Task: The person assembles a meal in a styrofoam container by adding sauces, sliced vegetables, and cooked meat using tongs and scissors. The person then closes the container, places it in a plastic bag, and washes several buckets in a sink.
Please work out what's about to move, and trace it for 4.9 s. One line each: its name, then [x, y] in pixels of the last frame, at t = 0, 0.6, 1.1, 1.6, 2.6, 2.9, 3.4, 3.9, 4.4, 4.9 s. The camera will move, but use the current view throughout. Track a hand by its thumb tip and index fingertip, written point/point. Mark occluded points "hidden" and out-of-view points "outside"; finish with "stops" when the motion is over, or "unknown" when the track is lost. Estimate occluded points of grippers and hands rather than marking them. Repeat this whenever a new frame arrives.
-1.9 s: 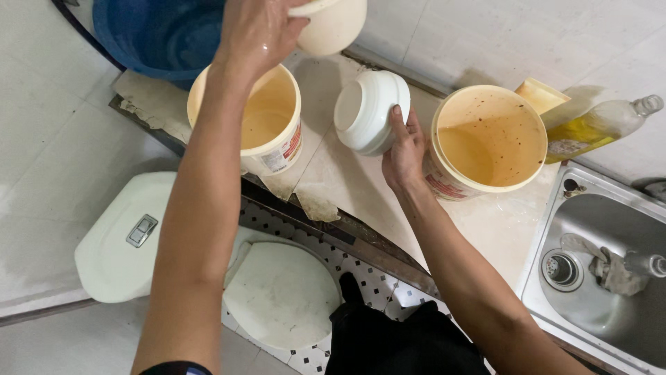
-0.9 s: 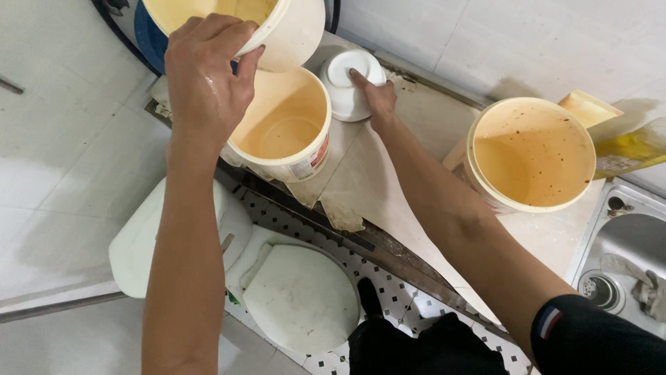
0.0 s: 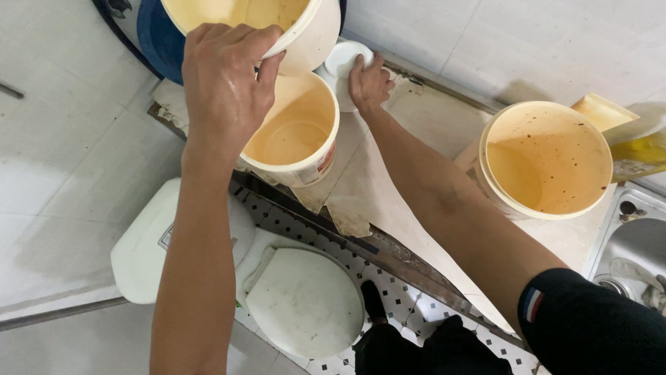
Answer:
stack of white bowls: [342, 72] [372, 85] [372, 85] [372, 85] hidden hidden hidden hidden hidden hidden
plain cream plastic bucket: [268, 21] [374, 14] [417, 92] [412, 122] stops
cream bucket with food specks: [541, 162] [541, 162] [527, 165] outside outside outside [646, 293] [658, 301] outside outside
gray dishcloth: [647, 286] [647, 286] [647, 286] [647, 286] [647, 286] [647, 286] [647, 286] [647, 286] outside outside
left hand: [276, 52]/[275, 39] [393, 58]/[405, 41] [458, 150]/[464, 141] [652, 224]/[627, 222] outside outside/[665, 289] [617, 281]/[609, 282] [626, 280]/[618, 283] outside outside
right hand: [358, 56]/[378, 51] [476, 51]/[462, 38] [580, 190]/[580, 180] outside outside outside outside outside outside outside

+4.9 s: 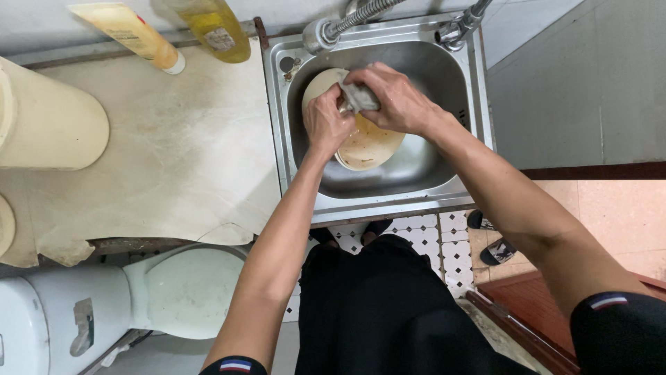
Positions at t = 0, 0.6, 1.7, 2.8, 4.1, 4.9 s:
cream bucket with food specks: [358, 125] [356, 122] [357, 125] [357, 131] [359, 106] [362, 115]
gray dishcloth: [359, 96] [358, 78] [361, 75] [358, 84] [400, 128] [358, 156]
left hand: [349, 106]/[345, 98] [336, 102]/[332, 99] [334, 102]/[324, 103] [340, 93]/[333, 82] [400, 134]/[390, 130] [346, 123]/[345, 97]
right hand: [364, 110]/[349, 89] [362, 92]/[358, 78] [362, 89]/[360, 68] [358, 93]/[352, 78] [371, 142]/[368, 150] [361, 156]/[354, 142]

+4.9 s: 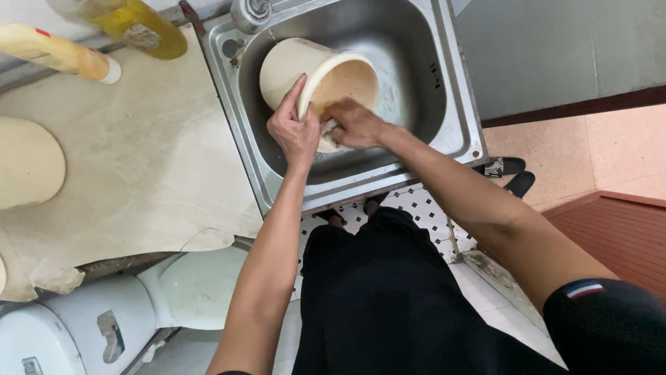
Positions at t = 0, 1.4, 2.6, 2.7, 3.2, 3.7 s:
cream bucket with food specks: [321, 92] [370, 70] [330, 120] stops
gray dishcloth: [330, 134] hidden [349, 154] [370, 94] [353, 155] hidden
left hand: [305, 104]/[298, 75] [367, 72]/[375, 53] [343, 82]/[353, 63] [344, 82]/[356, 65] [335, 85]/[345, 66] [343, 81]/[353, 62]
right hand: [332, 134]/[323, 120] [347, 123]/[344, 107] [352, 157]/[343, 149] [372, 142]/[349, 128] [353, 157]/[344, 149] [347, 160]/[340, 159]

